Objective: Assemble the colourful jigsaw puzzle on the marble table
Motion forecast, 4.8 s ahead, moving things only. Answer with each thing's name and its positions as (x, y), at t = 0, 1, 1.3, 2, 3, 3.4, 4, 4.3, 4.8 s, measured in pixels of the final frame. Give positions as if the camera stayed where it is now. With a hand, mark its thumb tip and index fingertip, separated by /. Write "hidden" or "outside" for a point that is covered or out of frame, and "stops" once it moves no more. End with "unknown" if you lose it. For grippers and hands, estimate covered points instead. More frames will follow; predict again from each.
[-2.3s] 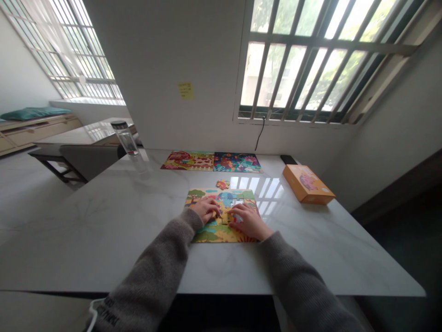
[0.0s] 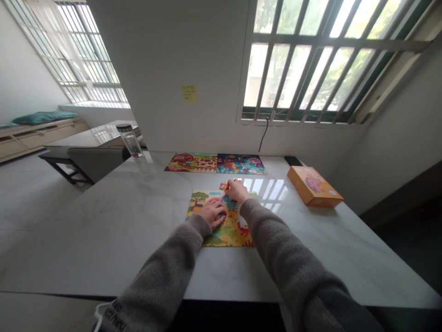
red and orange jigsaw piece: (225, 186) (245, 208) (224, 210) (223, 214) stops
blue jigsaw piece: hidden (227, 186) (227, 186) (226, 186) (230, 198) (229, 200) (229, 205) stops
left hand: (225, 217)/(225, 217) (225, 214)/(226, 213) (217, 208)/(221, 205) (217, 210)/(219, 210) (223, 206)/(225, 195) (226, 208)/(227, 197) (222, 205)/(226, 199) (221, 203)/(225, 202) (228, 212)/(229, 197)
right hand: (227, 191)/(227, 187) (248, 214)/(242, 205) (232, 218)/(227, 210) (227, 190)/(229, 182) (229, 205)/(229, 205) (228, 207)/(227, 208) (232, 210)/(230, 195) (234, 203)/(237, 204) (234, 206)/(233, 195)

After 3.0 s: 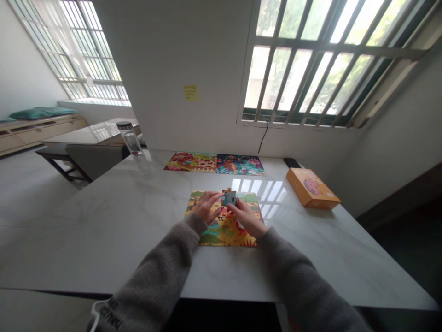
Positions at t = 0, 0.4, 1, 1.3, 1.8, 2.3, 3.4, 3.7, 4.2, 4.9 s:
blue jigsaw piece: (229, 197) (228, 200) (228, 204) (228, 205) (228, 203) (229, 203) (241, 209) stops
left hand: (222, 205)/(224, 195) (225, 208)/(226, 196) (221, 205)/(225, 199) (220, 202)/(224, 202) (227, 211)/(228, 197) (226, 209)/(227, 199) (229, 215)/(232, 209) (234, 213)/(238, 209) (231, 214)/(236, 205) (222, 216)/(227, 205)
right hand: (227, 204)/(227, 205) (227, 207)/(226, 208) (231, 210)/(229, 195) (233, 202)/(236, 204) (233, 205)/(232, 195) (236, 211)/(230, 197) (249, 213)/(242, 207) stops

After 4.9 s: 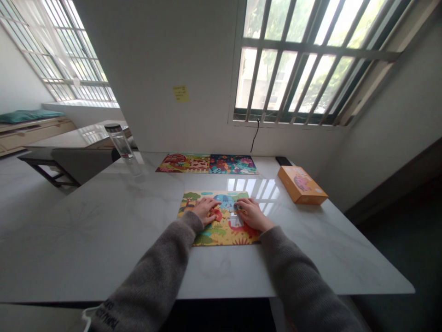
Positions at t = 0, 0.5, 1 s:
red and orange jigsaw piece: (216, 214) (220, 213) (228, 211)
left hand: (214, 216)/(220, 205) (217, 215)/(223, 204) (224, 217)/(227, 202)
right hand: (240, 211)/(234, 206) (231, 210)/(226, 204) (236, 205)/(231, 203)

